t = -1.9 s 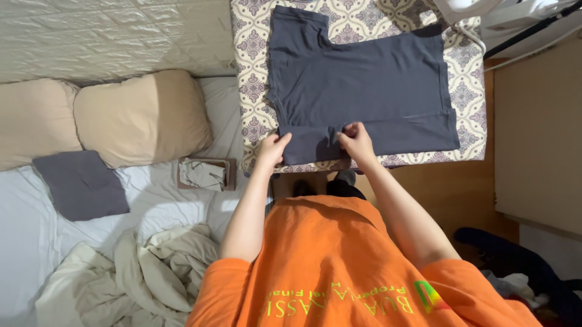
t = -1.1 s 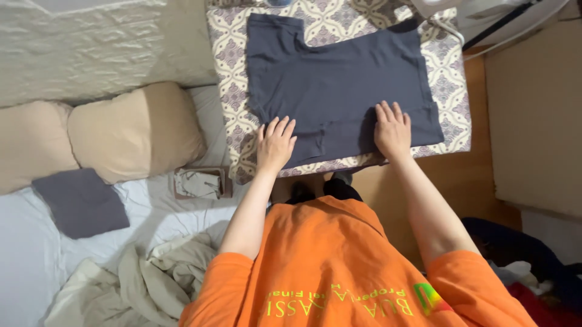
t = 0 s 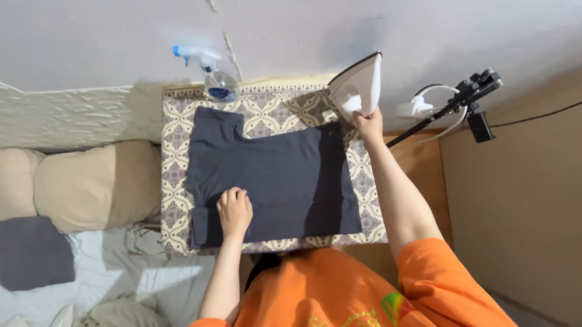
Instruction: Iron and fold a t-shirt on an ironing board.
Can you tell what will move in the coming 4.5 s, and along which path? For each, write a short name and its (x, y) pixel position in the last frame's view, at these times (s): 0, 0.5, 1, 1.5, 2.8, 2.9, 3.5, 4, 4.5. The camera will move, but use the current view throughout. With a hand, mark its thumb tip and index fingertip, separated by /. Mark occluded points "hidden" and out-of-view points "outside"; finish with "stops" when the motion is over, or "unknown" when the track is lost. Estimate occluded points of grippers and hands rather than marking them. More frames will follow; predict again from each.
dark gray t-shirt: (273, 184) (273, 184) (286, 185) (275, 182) (276, 204) (270, 205) (262, 208) (259, 205) (261, 199)
white clothes iron: (359, 87) (355, 134) (376, 185) (325, 170) (255, 180) (246, 180) (225, 185) (212, 181) (241, 180)
left hand: (246, 195)/(245, 191) (260, 164)/(259, 161) (331, 135)/(325, 127) (275, 118)/(273, 117) (195, 180)/(189, 181) (193, 180)/(187, 182) (189, 194)/(184, 201) (196, 207)/(192, 209) (192, 203)/(192, 207)
right hand: (353, 112)/(363, 100) (367, 136)/(373, 123) (380, 180)/(384, 176) (317, 174)/(318, 166) (247, 177)/(248, 169) (232, 177)/(238, 169) (208, 181)/(216, 174) (187, 185)/(206, 169) (235, 180)/(231, 173)

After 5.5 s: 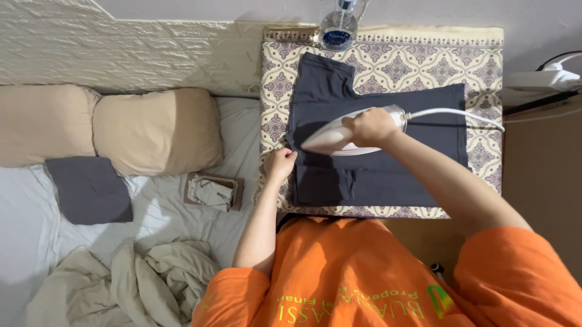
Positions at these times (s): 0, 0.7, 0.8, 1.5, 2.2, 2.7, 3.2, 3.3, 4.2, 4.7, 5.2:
dark gray t-shirt: (375, 156) (380, 149) (380, 149) (380, 149) (380, 149) (380, 149) (384, 129) (380, 130) (382, 151) (381, 148) (380, 163)
white clothes iron: (351, 133) (358, 127) (386, 129) (482, 105) (497, 46) (491, 43) stops
left hand: (296, 152)/(292, 155) (294, 142)/(289, 144) (309, 138)/(305, 140) (351, 134)/(349, 135) (364, 123)/(361, 125) (360, 127)/(357, 129) (299, 162)/(281, 163) (302, 165)/(285, 167) (327, 120)/(322, 116) (306, 91)/(296, 87) (301, 149)/(293, 138)
right hand: (347, 133)/(347, 125) (353, 125)/(357, 115) (375, 127)/(390, 116) (481, 91)/(501, 87) (494, 69)/(508, 55) (477, 85)/(499, 72) (459, 156)/(478, 153) (452, 161)/(471, 161) (448, 120)/(447, 109) (456, 108)/(453, 99) (461, 157)/(462, 151)

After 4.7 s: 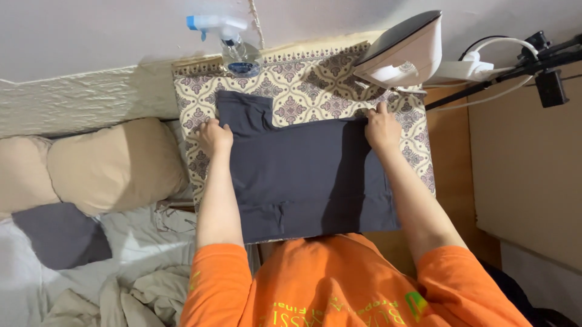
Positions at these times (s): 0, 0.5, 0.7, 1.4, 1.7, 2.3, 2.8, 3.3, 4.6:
dark gray t-shirt: (305, 175) (304, 191) stops
left hand: (226, 125)/(214, 122) (230, 184)/(223, 173) (232, 187)/(222, 182) (227, 182)/(220, 177) (229, 183)/(222, 182) (229, 189)/(222, 196) (223, 182)/(213, 186) (231, 202)/(233, 197) (254, 198)/(253, 189)
right hand: (373, 123)/(369, 115) (383, 173)/(383, 168) (380, 175)/(377, 172) (383, 178)/(380, 172) (358, 176)/(355, 172) (273, 177)/(277, 171) (271, 184)/(278, 175) (275, 174)/(281, 168) (271, 187)/(273, 183)

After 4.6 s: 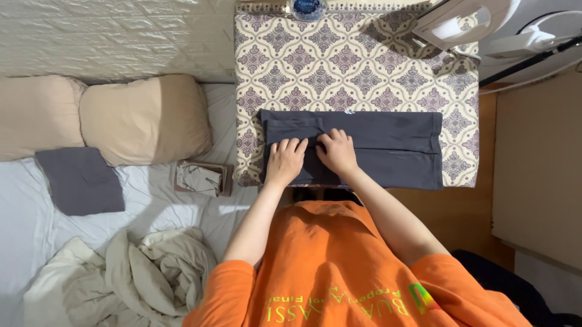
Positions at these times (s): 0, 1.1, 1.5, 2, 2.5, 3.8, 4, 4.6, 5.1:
left hand: (302, 153)/(304, 143) (308, 152)/(310, 147) (266, 157)/(266, 155) (271, 178)/(266, 176) (312, 155)/(309, 143) (426, 150)/(435, 128) (431, 153)/(438, 125) (433, 162)/(436, 145) (415, 157)/(411, 125)
right hand: (319, 146)/(322, 142) (323, 134)/(332, 131) (317, 149)/(316, 133) (316, 153)/(317, 131) (339, 143)/(349, 122) (440, 150)/(451, 151) (440, 150)/(450, 152) (435, 151)/(446, 152) (439, 148)/(435, 140)

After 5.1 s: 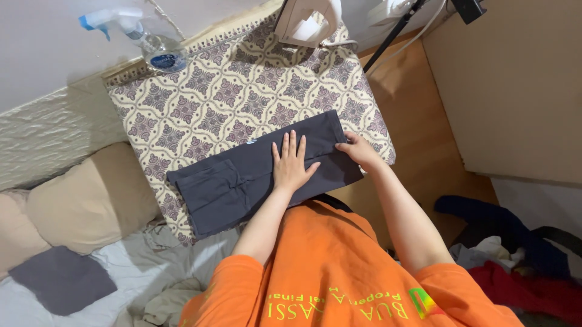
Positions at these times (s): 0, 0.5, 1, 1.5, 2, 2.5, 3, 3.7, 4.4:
dark gray t-shirt: (266, 173) (266, 173) (243, 182) (269, 174) (270, 174) (267, 175) (245, 185) stops
left hand: (318, 163)/(302, 135) (316, 166)/(297, 139) (262, 171)/(276, 164) (313, 207)/(312, 198) (326, 201)/(324, 185) (334, 210)/(338, 205) (260, 166)/(268, 166) (252, 176)/(247, 172) (250, 178)/(237, 170)
right hand: (336, 146)/(333, 137) (331, 147)/(327, 130) (282, 164)/(284, 138) (331, 143)/(336, 126) (346, 140)/(352, 133) (327, 149)/(335, 132) (260, 198)/(262, 177) (274, 187)/(274, 164) (276, 144)/(273, 132)

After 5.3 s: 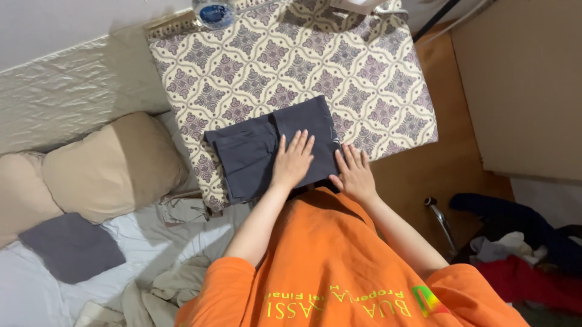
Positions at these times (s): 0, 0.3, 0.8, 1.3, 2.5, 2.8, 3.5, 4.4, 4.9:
dark gray t-shirt: (275, 148) (276, 147) (280, 149) (320, 131) (286, 142) (285, 142) (293, 140) (286, 136) (286, 138)
left hand: (313, 157)/(310, 135) (276, 139)/(271, 123) (301, 159)/(289, 136) (291, 136)/(290, 127) (270, 141)/(265, 144) (270, 146)/(249, 133) (295, 141)/(279, 125) (253, 139)/(242, 138) (265, 169)/(250, 159)
right hand: (330, 175)/(338, 149) (341, 147)/(347, 133) (324, 134)/(328, 134) (362, 115)/(373, 111) (287, 159)/(289, 131) (300, 141)/(307, 118) (303, 141)/(306, 128) (317, 135)/(321, 120) (316, 122)/(325, 121)

